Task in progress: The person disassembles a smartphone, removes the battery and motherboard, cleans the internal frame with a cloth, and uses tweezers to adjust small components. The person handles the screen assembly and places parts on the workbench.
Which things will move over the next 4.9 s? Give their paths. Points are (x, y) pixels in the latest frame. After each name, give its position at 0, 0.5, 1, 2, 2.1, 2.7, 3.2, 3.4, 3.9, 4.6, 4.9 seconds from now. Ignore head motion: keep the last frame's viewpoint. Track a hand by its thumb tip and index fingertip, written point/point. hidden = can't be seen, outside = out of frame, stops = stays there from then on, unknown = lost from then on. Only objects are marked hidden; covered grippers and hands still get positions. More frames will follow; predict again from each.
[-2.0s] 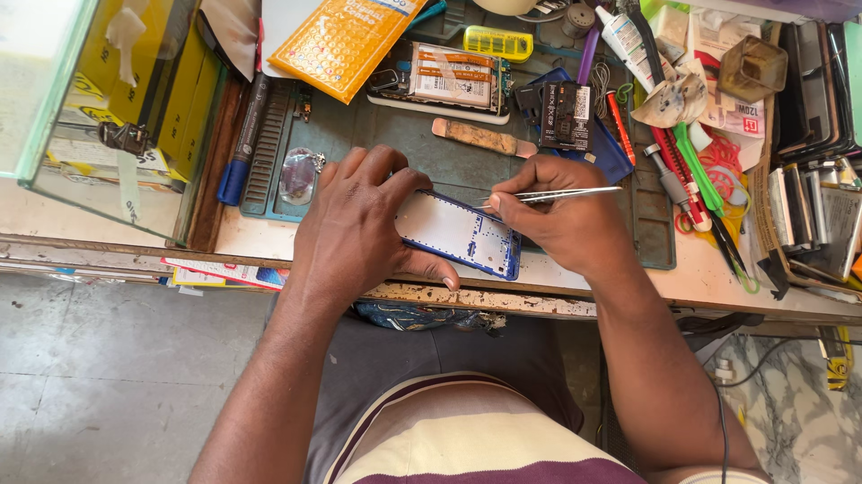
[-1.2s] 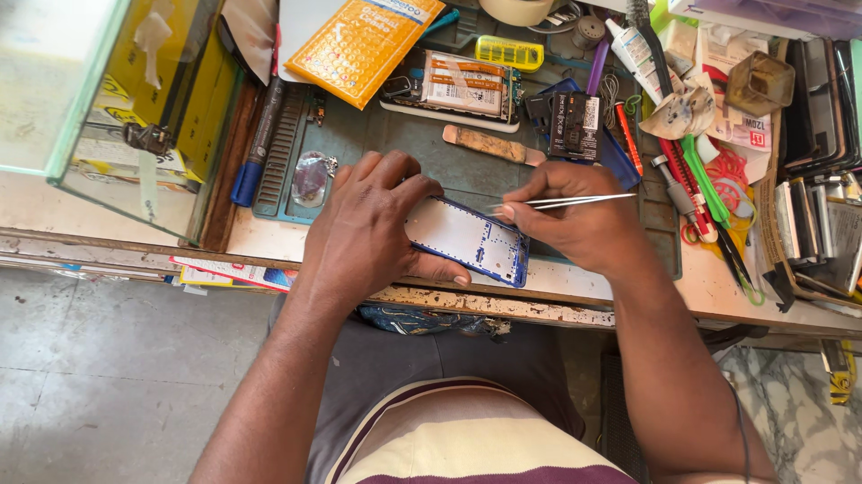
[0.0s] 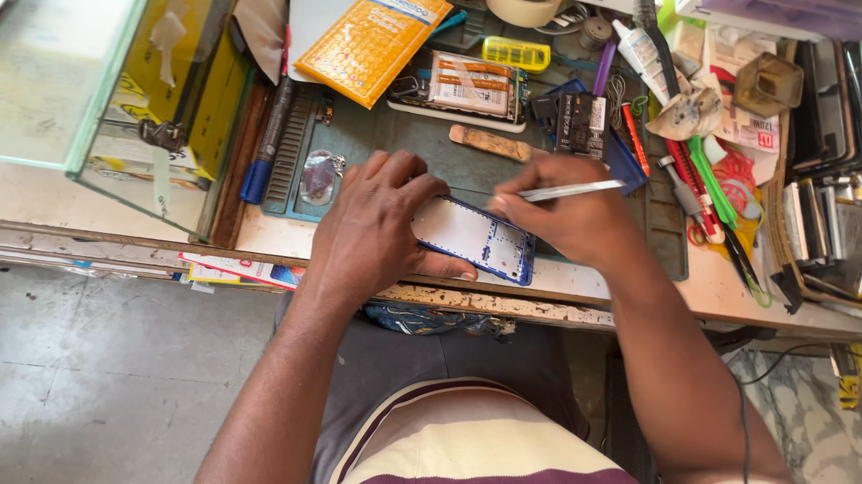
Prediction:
blue smartphone frame: (469, 235) (470, 236) (470, 235) (465, 232) (465, 233) (470, 231) (468, 229) (462, 231) (448, 234) stops
metal tweezers: (555, 192) (535, 189) (526, 189) (527, 200) (519, 199) (525, 200) (522, 201) (520, 213) (524, 224) (526, 219) (522, 218)
left hand: (468, 279)/(440, 192) (469, 278)/(441, 193) (469, 277)/(441, 187) (471, 278)/(435, 124) (468, 278)/(435, 122) (471, 274)/(439, 122) (470, 276)/(438, 124) (459, 274)/(431, 140) (440, 279)/(403, 165) (445, 269)/(404, 159) (446, 273)/(388, 131)
right hand: (499, 205)/(509, 197) (484, 199)/(495, 193) (478, 196)/(489, 188) (473, 202)/(480, 192) (468, 203)/(477, 193) (476, 202)/(484, 191) (474, 206)/(477, 190) (481, 217)/(477, 196) (484, 224)/(477, 198) (477, 215)/(474, 198) (478, 218)/(473, 198)

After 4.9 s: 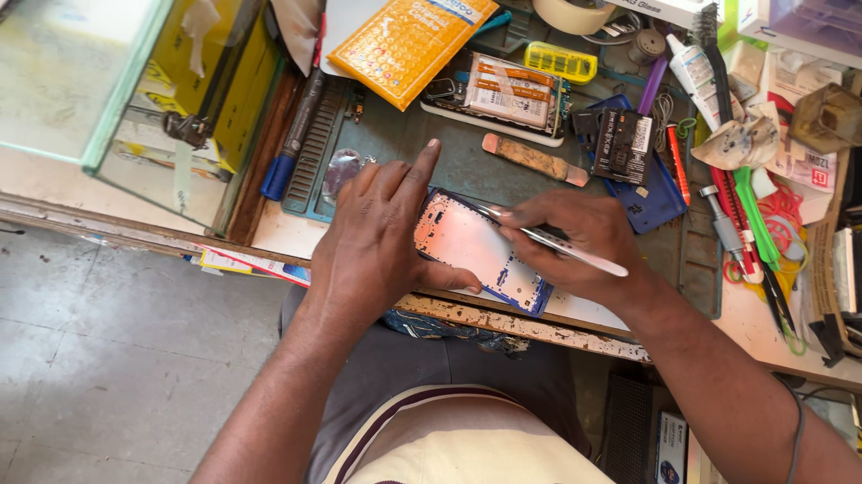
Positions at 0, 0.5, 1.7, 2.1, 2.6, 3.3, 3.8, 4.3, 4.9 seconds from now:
metal tweezers: (556, 242) (546, 239) (513, 222) (510, 221) (511, 220) (658, 257) (639, 254) (617, 267) (639, 295)
left hand: (472, 292)/(427, 141) (469, 290)/(432, 186) (470, 291)/(431, 191) (469, 290)/(430, 191) (471, 290)/(432, 190) (478, 288)/(436, 170) (474, 290)/(443, 175) (476, 296)/(452, 172) (450, 281)/(441, 177)
right hand: (509, 236)/(507, 216) (505, 236)/(503, 216) (470, 213)/(485, 206) (466, 211)/(477, 202) (465, 212)/(473, 199) (610, 237)/(620, 215) (609, 270)/(650, 275) (596, 268)/(619, 259) (613, 281)/(627, 262)

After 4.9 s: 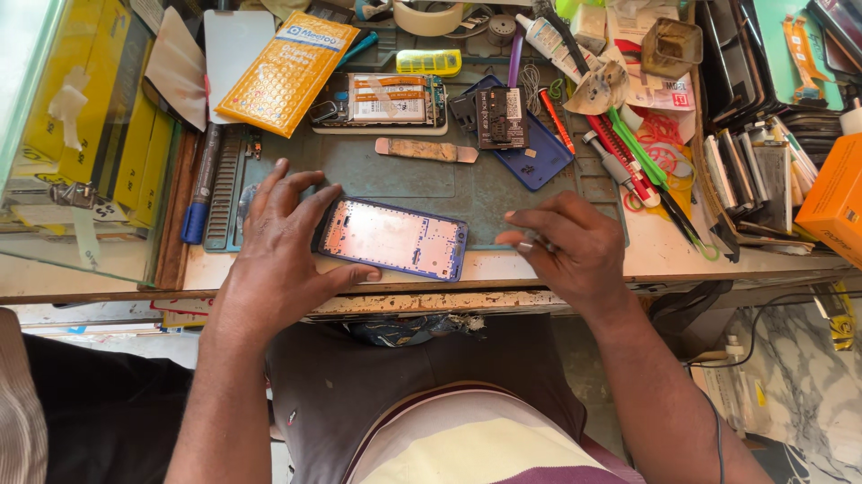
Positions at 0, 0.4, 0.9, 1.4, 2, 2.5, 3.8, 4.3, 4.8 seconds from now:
blue smartphone frame: (393, 238) (423, 236) (326, 187) (408, 146) (311, 151) (441, 221) (439, 242) stops
metal tweezers: (535, 241) (590, 231) (600, 222) (599, 226) (610, 218) (584, 212) (576, 251) (553, 246) (554, 248)
left hand: (372, 277)/(334, 187) (406, 274)/(372, 182) (336, 207)/(259, 109) (433, 178)/(409, 43) (289, 145)/(250, 51) (420, 233)/(375, 162) (447, 284)/(422, 205) (451, 286)/(426, 213) (452, 283)/(426, 213)
right hand: (510, 235)/(514, 215) (526, 215)/(537, 195) (539, 212)/(542, 195) (538, 213)/(543, 197) (559, 205)/(549, 190) (552, 203)/(554, 185) (534, 238)/(530, 225) (516, 229)/(520, 217) (514, 228)/(520, 220)

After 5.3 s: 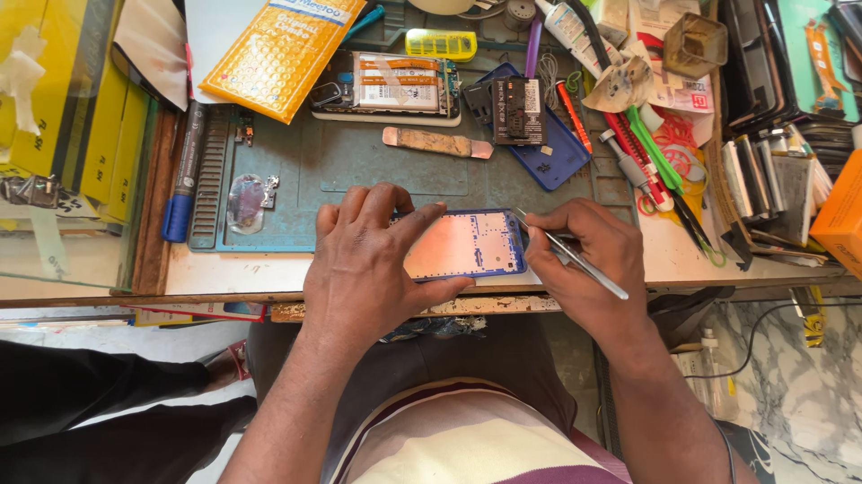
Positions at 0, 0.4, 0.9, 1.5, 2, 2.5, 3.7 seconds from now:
metal tweezers: (572, 254) (573, 251) (581, 261) (555, 265) (560, 266) (571, 253) (547, 238)
right hand: (535, 229)/(543, 223) (534, 231)/(541, 222) (538, 241)/(545, 226) (531, 239)/(537, 224) (531, 241)/(534, 227) (535, 235)/(538, 220) (506, 230)/(512, 217)

